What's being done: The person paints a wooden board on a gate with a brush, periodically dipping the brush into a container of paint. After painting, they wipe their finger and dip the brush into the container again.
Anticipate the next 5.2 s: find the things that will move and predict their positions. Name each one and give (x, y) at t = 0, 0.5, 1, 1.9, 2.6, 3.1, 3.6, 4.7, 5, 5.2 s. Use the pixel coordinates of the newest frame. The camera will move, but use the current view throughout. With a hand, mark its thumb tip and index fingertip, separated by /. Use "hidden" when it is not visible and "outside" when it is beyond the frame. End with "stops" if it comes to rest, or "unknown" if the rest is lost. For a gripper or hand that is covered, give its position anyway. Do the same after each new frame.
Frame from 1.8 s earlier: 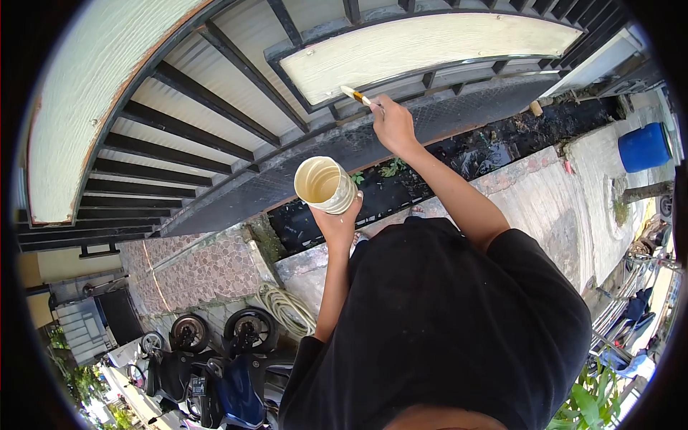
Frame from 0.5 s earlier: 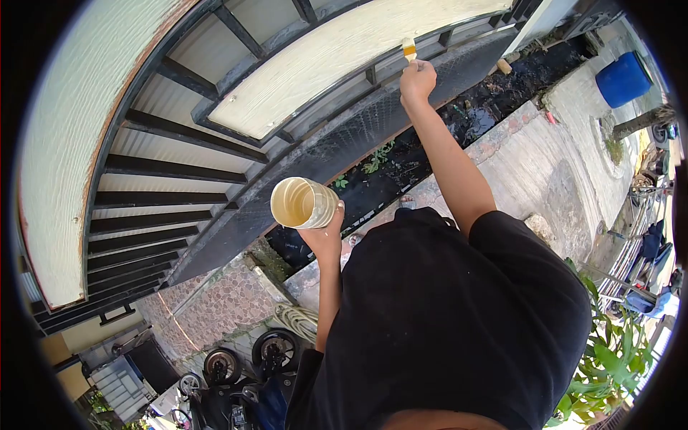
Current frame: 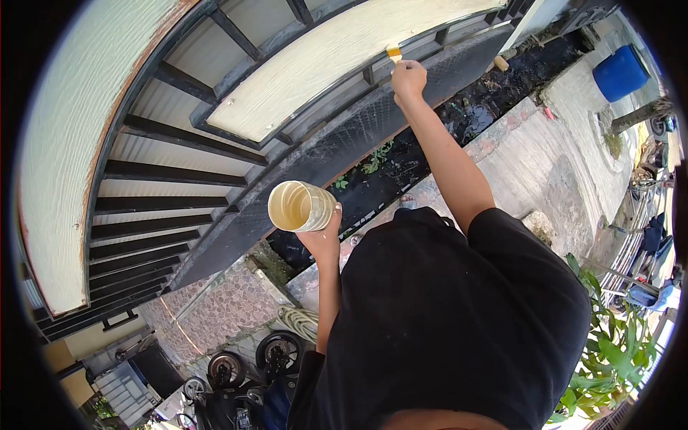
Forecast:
small paintbrush with red-tipped handle: (396, 57) (370, 70) (351, 77) (377, 71) (359, 76) (332, 95) (404, 53) (347, 90) (347, 82) (318, 112)
right hand: (399, 62)/(397, 65) (372, 75)/(369, 79) (352, 86)/(353, 86) (382, 80)/(380, 83) (361, 82)/(357, 85) (339, 103)/(339, 105) (406, 63)/(407, 63) (354, 98)/(353, 101) (347, 90)/(348, 90) (329, 115)/(330, 117)

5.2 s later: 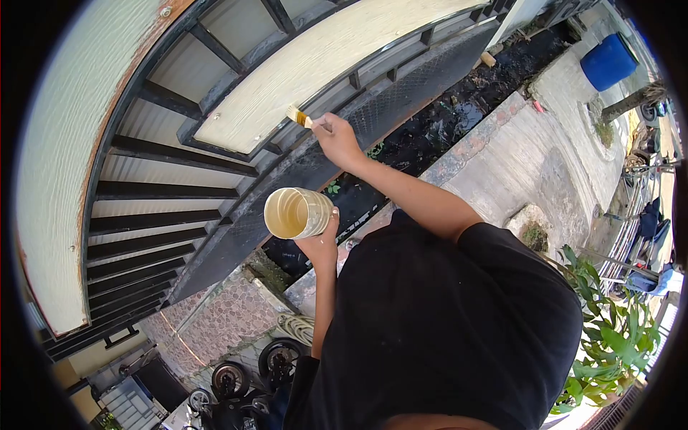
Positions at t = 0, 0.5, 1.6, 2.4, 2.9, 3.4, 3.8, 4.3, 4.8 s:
cream plastic paint cup: (297, 213) (293, 221) (299, 212) (287, 223) (295, 219) (326, 202) (341, 208) (344, 223) (333, 253)
small paintbrush with red-tipped handle: (305, 120) (362, 66) (331, 75) (282, 120) (353, 70) (350, 73) (347, 74) (334, 78) (307, 93)
left hand: (335, 211)/(308, 201) (329, 217)/(304, 208) (335, 211)/(307, 201) (321, 221)/(295, 213) (329, 218)/(304, 209) (363, 202)/(338, 193) (376, 200)/(351, 193) (380, 225)/(344, 216) (371, 256)/(330, 248)
right hand: (316, 123)/(317, 125) (362, 73)/(363, 74) (333, 84)/(332, 85) (291, 127)/(294, 129) (355, 77)/(356, 78) (358, 79)/(356, 80) (354, 83)/(354, 84) (345, 82)/(346, 84) (315, 96)/(317, 95)

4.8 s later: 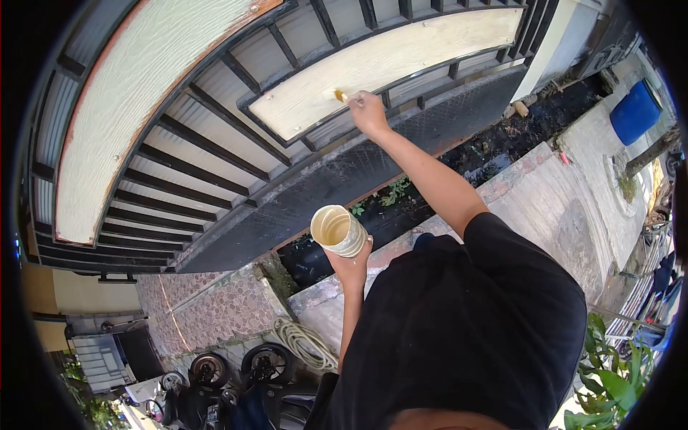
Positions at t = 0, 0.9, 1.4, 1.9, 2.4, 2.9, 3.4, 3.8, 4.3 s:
cream plastic paint cup: (338, 230) (325, 246) (333, 248) (343, 249) (365, 223) (386, 202) (399, 206) (406, 217) (446, 215)
small paintbrush with red-tipped handle: (343, 98) (311, 95) (325, 90) (330, 97) (324, 99) (360, 86) (373, 64) (355, 107) (490, 158)
left hand: (370, 240)/(336, 226) (356, 253)/(322, 241) (363, 258)/(330, 244) (376, 258)/(338, 244) (401, 229)/(365, 218) (416, 205)/(386, 197) (429, 205)/(405, 199) (437, 214)/(410, 211) (463, 231)/(431, 214)
right hand: (349, 100)/(351, 101) (312, 102)/(315, 102) (331, 96)/(334, 93) (338, 101)/(339, 99) (341, 96)/(343, 95) (369, 91)/(369, 91) (380, 71)/(380, 75) (364, 110)/(364, 111) (499, 159)/(496, 156)

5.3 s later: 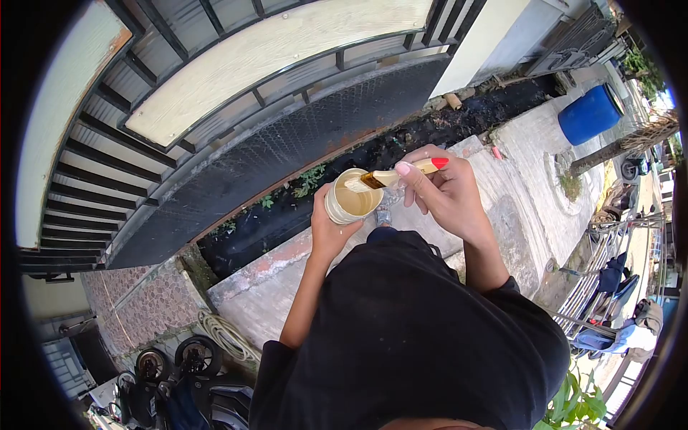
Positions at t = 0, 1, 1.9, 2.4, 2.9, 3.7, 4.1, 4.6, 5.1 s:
cream plastic paint cup: (353, 197) (371, 128) (346, 151) (352, 152) (359, 154) (372, 135) (370, 137) (352, 144) (327, 153)
small paintbrush with red-tipped handle: (394, 174) (391, 85) (355, 135) (364, 135) (374, 141) (394, 111) (389, 120) (365, 125) (336, 134)
left hand: (361, 220)/(332, 184) (386, 143)/(349, 116) (363, 154)/(327, 125) unknown
right hand: (401, 169)/(400, 171) (395, 88)/(397, 86) (369, 133)/(367, 128) (377, 135)/(373, 130) (390, 141)/(385, 134) (404, 122)/(398, 105) (397, 131)/(393, 116) (371, 133)/(371, 122) (336, 141)/(339, 131)

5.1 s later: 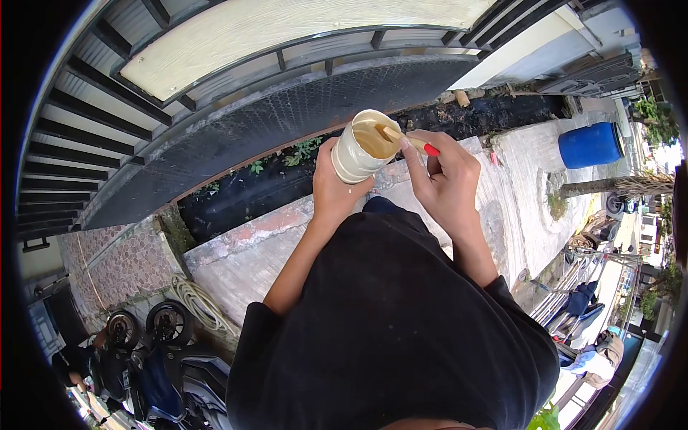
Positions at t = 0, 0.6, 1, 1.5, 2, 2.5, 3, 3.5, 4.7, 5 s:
cream plastic paint cup: (365, 145) (362, 133) (363, 106) (364, 95) (346, 92) (348, 89) (345, 89) (352, 88) (355, 85) (353, 91)
small paintbrush with red-tipped handle: (405, 140) (410, 119) (423, 59) (394, 2) (422, 6) outside (445, 2) outside (384, 26) (467, 27)
left hand: (371, 177)/(342, 140) (377, 162)/(345, 128) (388, 129)/(356, 102) (392, 112)/(369, 93) (373, 110)/(351, 90) (376, 108)/(354, 87) (376, 111)/(354, 88) (381, 108)/(360, 86) (385, 107)/(368, 87) (382, 113)/(365, 92)
right hand: (404, 148)/(409, 136) (440, 121)/(426, 118) (437, 76)/(421, 66) (399, 11)/(402, 16) (423, 11)/(426, 16) (380, 3)/(384, 5) (444, 6)/(444, 8) (440, 3)/(441, 6) (391, 30)/(389, 33) (459, 27)/(457, 28)

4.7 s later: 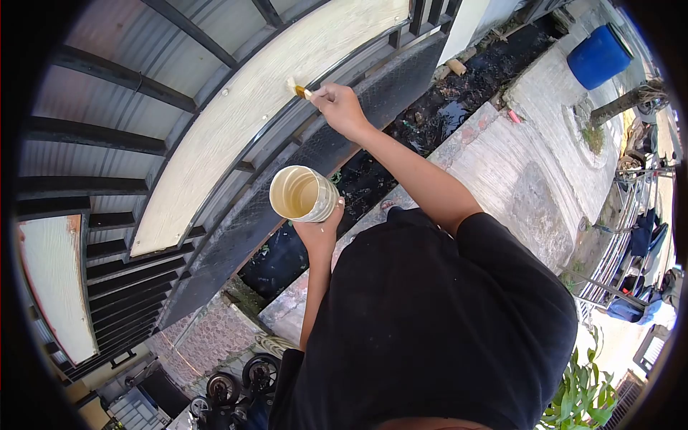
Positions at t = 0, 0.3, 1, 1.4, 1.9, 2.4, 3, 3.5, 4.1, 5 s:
cream plastic paint cup: (303, 195) (306, 199) (310, 192) (317, 190) (313, 191) (320, 189) (316, 190) (313, 193) (309, 197) (310, 200)
small paintbrush with red-tipped handle: (305, 94) (399, 24) (334, 39) (358, 20) (345, 45) (321, 62) (358, 53) (335, 57) (319, 59) (372, 35)
left hand: (342, 201)/(317, 186) (343, 205)/(319, 191) (350, 198)/(325, 184) (355, 198)/(330, 182) (352, 198)/(328, 183) (355, 196)/(333, 183) (350, 197)/(330, 184) (346, 199)/(324, 185) (342, 202)/(320, 188) (345, 204)/(326, 193)
right hand: (314, 94)/(316, 96) (390, 31)/(389, 33) (354, 36)/(353, 36) (362, 29)/(363, 30) (350, 49)/(341, 54) (339, 58)/(331, 70) (364, 53)/(361, 55) (340, 61)/(340, 64) (323, 63)/(321, 67) (376, 42)/(371, 46)

